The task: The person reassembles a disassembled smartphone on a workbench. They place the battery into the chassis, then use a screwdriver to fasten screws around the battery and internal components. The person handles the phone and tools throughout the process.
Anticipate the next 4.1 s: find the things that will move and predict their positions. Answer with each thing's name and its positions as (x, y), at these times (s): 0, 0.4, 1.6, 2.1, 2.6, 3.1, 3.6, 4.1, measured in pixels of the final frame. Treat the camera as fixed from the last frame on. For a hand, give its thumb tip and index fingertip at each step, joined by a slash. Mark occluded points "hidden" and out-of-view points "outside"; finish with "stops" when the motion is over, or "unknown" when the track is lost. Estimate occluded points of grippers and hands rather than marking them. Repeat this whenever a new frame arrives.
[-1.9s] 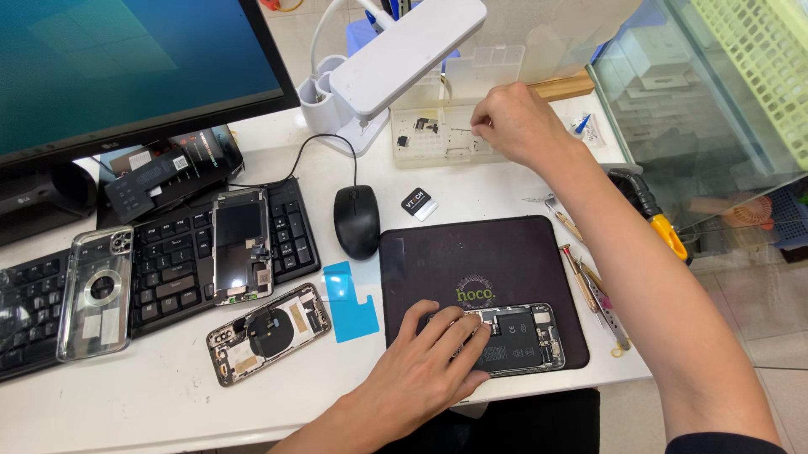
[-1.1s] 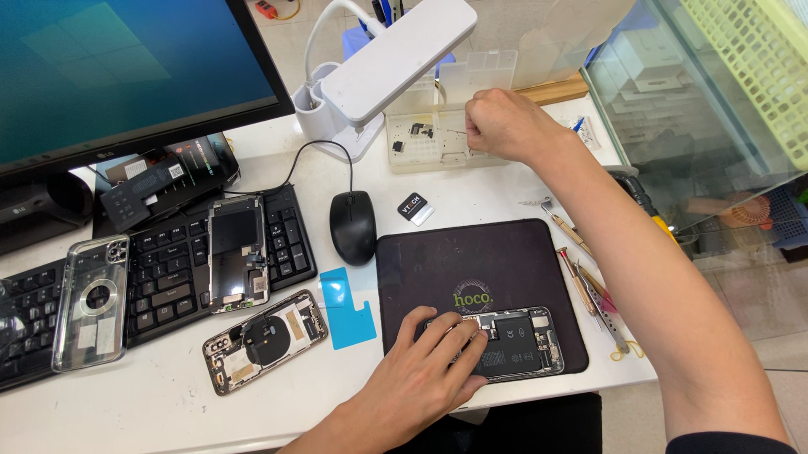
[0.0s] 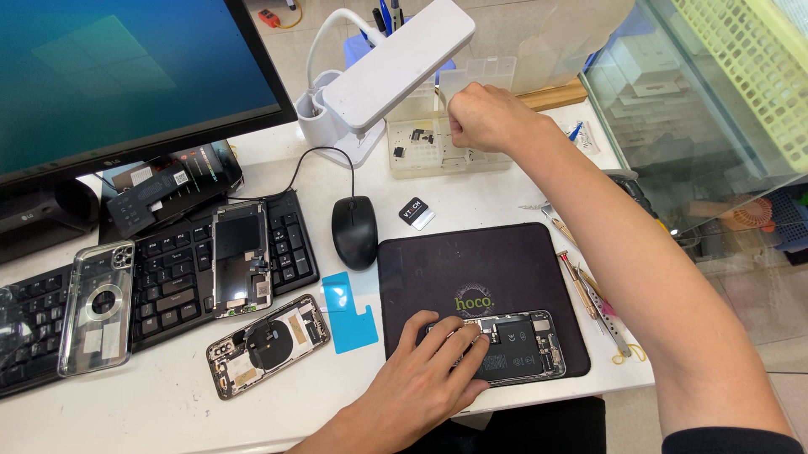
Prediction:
thin metal bracket strip: (451, 135) hidden (515, 347) (524, 349) (531, 355) (521, 315) stops
left hand: (482, 391)/(482, 340) (483, 391)/(483, 343) (500, 349)/(498, 346) (509, 341)/(513, 346) (507, 347)/(513, 360) (531, 374)/(508, 319) stops
right hand: (464, 139)/(467, 135) (466, 130)/(467, 127) (546, 348)/(536, 344) (550, 357)/(547, 341) (557, 357)/(556, 342) (544, 317)/(539, 300) (538, 315)/(528, 296) (541, 323)/(532, 298)

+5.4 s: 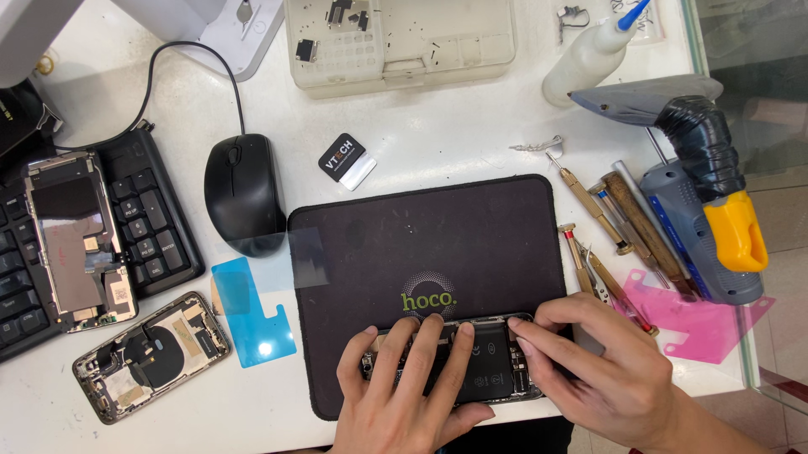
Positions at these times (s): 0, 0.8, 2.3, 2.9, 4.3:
thin metal bracket strip: (490, 324) (485, 327) (477, 347) stops
brass precision screwdriver with red cap: (578, 262) (578, 262) (592, 298) (609, 332) outside
left hand: (493, 414)/(460, 336) (497, 412)/(457, 337) (477, 445)/(444, 355) (480, 444)/(445, 358) (471, 428)/(441, 342)
right hand: (523, 343)/(514, 317) (511, 356)/(510, 325) (582, 359)/(606, 353) (600, 386)/(619, 371) outside

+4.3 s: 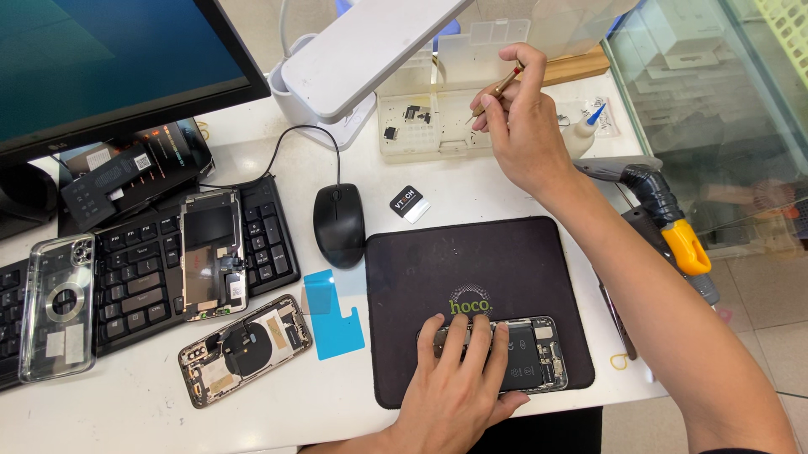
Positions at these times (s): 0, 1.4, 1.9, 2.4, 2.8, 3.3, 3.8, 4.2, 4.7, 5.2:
brass precision screwdriver with red cap: (496, 92) (593, 294) (590, 294) (590, 294) (595, 295) (587, 321) (580, 321) (576, 323) (562, 325) (560, 325)
right hand: (490, 95)/(503, 57) (581, 297)/(620, 258) (579, 297)/(616, 260) (578, 296)/(615, 257) (584, 300)/(627, 262) (567, 326)/(612, 294) (562, 325)/(599, 295) (559, 328)/(592, 302) (549, 330)/(562, 312) (554, 330)/(570, 307)

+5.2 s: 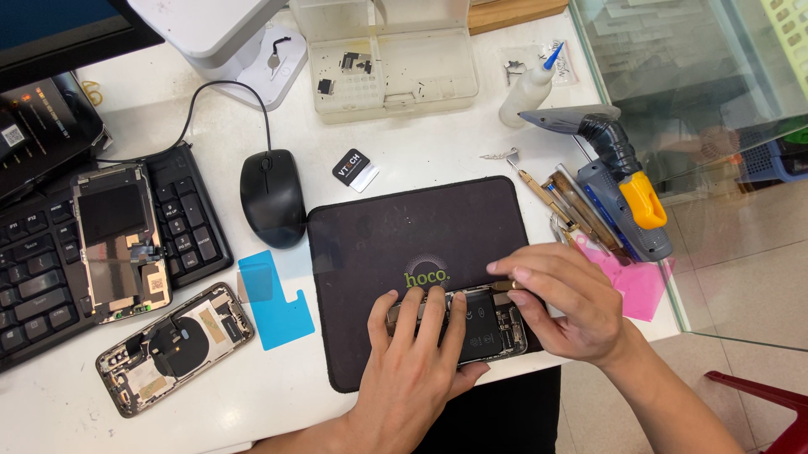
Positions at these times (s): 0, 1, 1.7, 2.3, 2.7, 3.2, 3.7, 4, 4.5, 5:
brass precision screwdriver with red cap: (509, 285) (508, 283) (510, 284) (456, 57) (428, 35) (434, 35) (527, 224) (521, 230) stops
right hand: (503, 291)/(517, 267) (502, 287)/(515, 264) (502, 290)/(518, 264) (441, 58)/outside (422, 34)/outside (428, 34)/outside (535, 212)/(548, 176) (527, 226)/(541, 191) stops

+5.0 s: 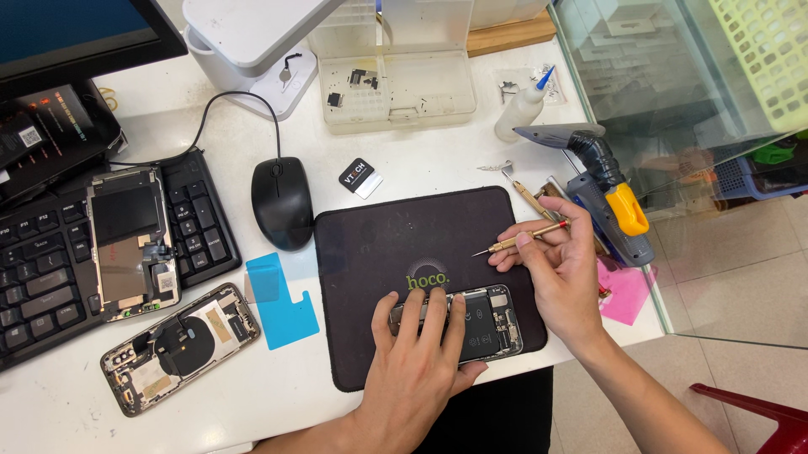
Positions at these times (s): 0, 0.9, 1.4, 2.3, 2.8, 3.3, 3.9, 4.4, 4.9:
brass precision screwdriver with red cap: (519, 238) (505, 284) (497, 284) (481, 289) stops
right hand: (523, 234)/(540, 202) (497, 291)/(525, 257) (492, 291)/(510, 260) (487, 311)/(479, 288) (479, 301)/(484, 276) (467, 296)/(485, 274) (473, 295)/(478, 268) (474, 299)/(487, 277) (469, 294)/(481, 269)

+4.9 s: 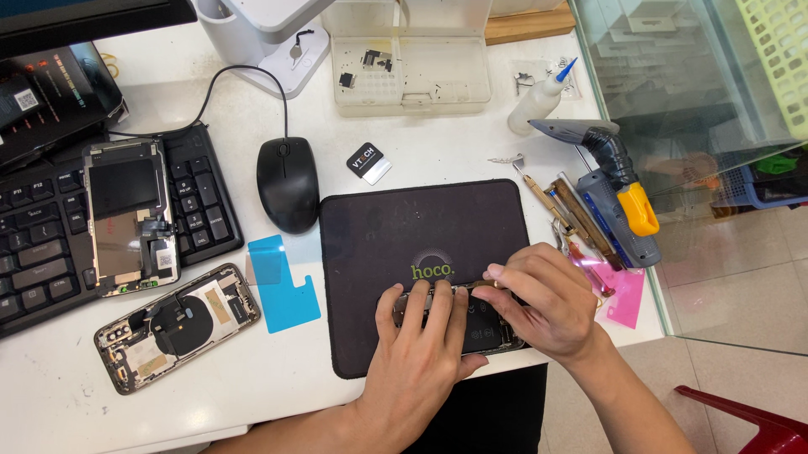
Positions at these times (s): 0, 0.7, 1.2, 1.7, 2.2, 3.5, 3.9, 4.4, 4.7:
brass precision screwdriver with red cap: (490, 284) (485, 286) (483, 286) (471, 64) (450, 48) (495, 220) (494, 220) (478, 262) (472, 263)
left hand: (480, 365)/(455, 293) (483, 367)/(455, 295) (478, 363)/(454, 292) (464, 348)/(438, 282) (462, 346)/(434, 277) (471, 351)/(441, 285) (468, 348)/(440, 284) stops
right hand: (477, 288)/(492, 264) (481, 289)/(487, 272) (479, 287)/(488, 269) (468, 63)/(501, 21) (449, 49)/(463, 6) (490, 219)/(511, 176) (489, 217)/(510, 175) (474, 263)/(498, 222) (467, 267)/(486, 233)

